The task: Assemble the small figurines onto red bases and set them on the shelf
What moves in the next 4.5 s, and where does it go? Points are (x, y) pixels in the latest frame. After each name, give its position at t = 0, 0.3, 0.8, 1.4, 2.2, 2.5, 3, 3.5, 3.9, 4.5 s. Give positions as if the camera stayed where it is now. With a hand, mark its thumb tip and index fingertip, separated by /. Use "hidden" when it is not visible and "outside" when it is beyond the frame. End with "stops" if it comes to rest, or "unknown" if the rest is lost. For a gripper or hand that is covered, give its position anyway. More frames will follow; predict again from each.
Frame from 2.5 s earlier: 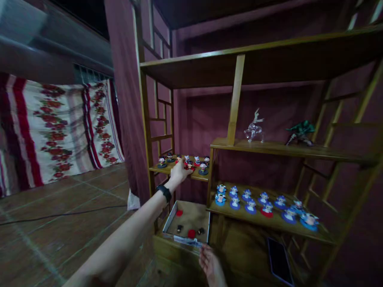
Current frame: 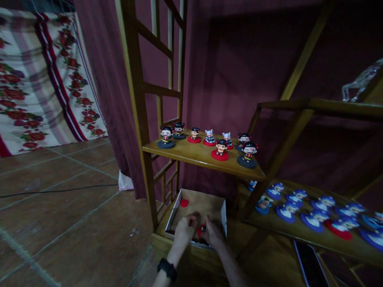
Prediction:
small black-haired figurine: (205, 225) (205, 218) (209, 213) (206, 215) (208, 215) (207, 216) (205, 221) (201, 212) (202, 215) (202, 217)
round red base: (200, 230) (199, 216) (193, 215) (198, 213) (202, 213) (202, 214) (201, 219) (201, 220) (201, 223) (201, 223)
left hand: (196, 223)/(197, 220) (196, 213)/(199, 218) (194, 219)/(191, 209) (200, 220)/(199, 212) (202, 219)/(204, 213) (203, 218)/(205, 214) (204, 220)/(202, 220) stops

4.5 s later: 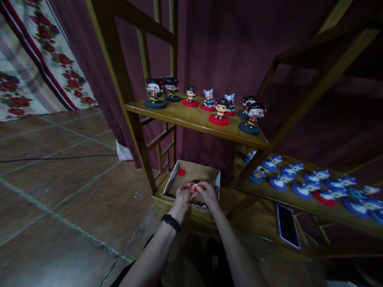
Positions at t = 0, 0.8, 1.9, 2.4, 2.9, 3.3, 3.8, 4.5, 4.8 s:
small black-haired figurine: (196, 184) (202, 186) (198, 184) (196, 183) (197, 183) (198, 184) (194, 186) (185, 95) (190, 98)
round red base: (195, 190) hidden hidden (193, 186) (196, 190) (197, 188) (195, 193) (189, 111) (191, 110)
left hand: (196, 185)/(195, 185) (196, 191)/(200, 181) (200, 190)/(202, 184) (198, 185)/(196, 183) (199, 186)/(198, 184) (204, 194)/(201, 184) (200, 195)/(196, 187) (200, 122)/(179, 90) (202, 112)/(187, 92)
right hand: (197, 186)/(197, 186) (199, 190)/(202, 184) (202, 187)/(202, 181) (198, 186)/(199, 183) (198, 187)/(200, 184) (201, 187)/(201, 184) (199, 190)/(199, 188) (209, 188)/(205, 184) (214, 187)/(210, 183)

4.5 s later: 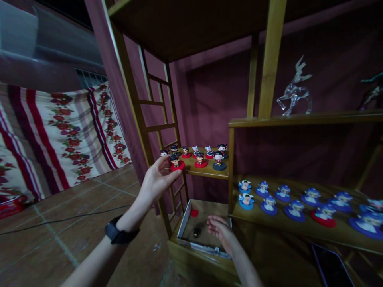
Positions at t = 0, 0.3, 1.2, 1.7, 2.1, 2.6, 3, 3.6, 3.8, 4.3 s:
small black-haired figurine: (175, 161) (181, 158) (185, 158) (185, 157) (184, 156) (184, 156) (186, 157) stops
round red base: (178, 167) (183, 164) (187, 164) (186, 163) (185, 163) (185, 162) (188, 162) stops
left hand: (182, 172)/(174, 158) (188, 164)/(181, 154) (188, 163)/(180, 151) (206, 166)/(200, 153) (210, 167)/(203, 152) (188, 160)/(181, 151) (192, 162)/(183, 152) (193, 165)/(187, 152) (194, 164)/(187, 152) (187, 162)/(179, 148)

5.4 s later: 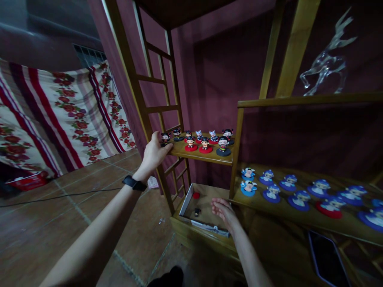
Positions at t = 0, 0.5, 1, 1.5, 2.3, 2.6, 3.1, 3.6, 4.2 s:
small black-haired figurine: (197, 212) (197, 212) (200, 208) (204, 204) (215, 199) (214, 197) (210, 201) stops
round red base: (196, 195) (196, 195) (196, 195) (196, 195) (203, 200) stops
left hand: (171, 145)/(159, 131) (195, 206)/(196, 201) unknown
right hand: (215, 203)/(214, 201) (210, 204)/(210, 203) (208, 202)/(209, 201) (205, 205)/(207, 202) (212, 199)/(214, 198) (213, 198)/(215, 197) (208, 202)/(208, 199) stops

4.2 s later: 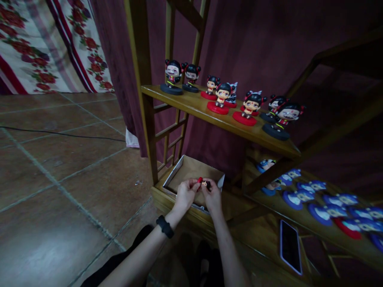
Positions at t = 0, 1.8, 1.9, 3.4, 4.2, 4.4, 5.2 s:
round red base: (200, 182) hidden hidden (199, 194) (202, 186) hidden hidden
left hand: (201, 184)/(202, 184) (205, 197)/(207, 195) (203, 194)/(205, 193) (201, 190)/(197, 187) (201, 190)/(201, 185) (201, 192)/(203, 186) (200, 193)/(203, 188)
right hand: (204, 185)/(203, 180) (201, 193)/(202, 187) unknown

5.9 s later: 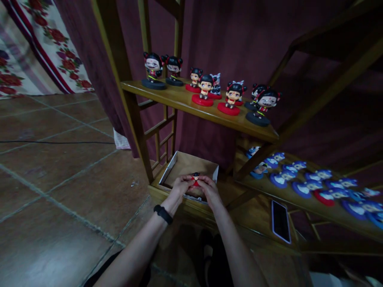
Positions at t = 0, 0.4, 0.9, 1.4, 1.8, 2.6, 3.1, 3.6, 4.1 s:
small black-haired figurine: (196, 176) (197, 177) (196, 177) (197, 177) (200, 178) (202, 180) (205, 178) stops
round red base: (195, 183) (196, 184) (195, 183) (195, 184) (194, 175) stops
left hand: (197, 180)/(195, 179) (197, 181)/(197, 180) (199, 180)/(197, 178) (199, 181)/(196, 179) (197, 179)/(194, 174) (197, 178)/(195, 178) (193, 176)/(193, 176) (196, 179)/(194, 174) (199, 182)/(197, 171)

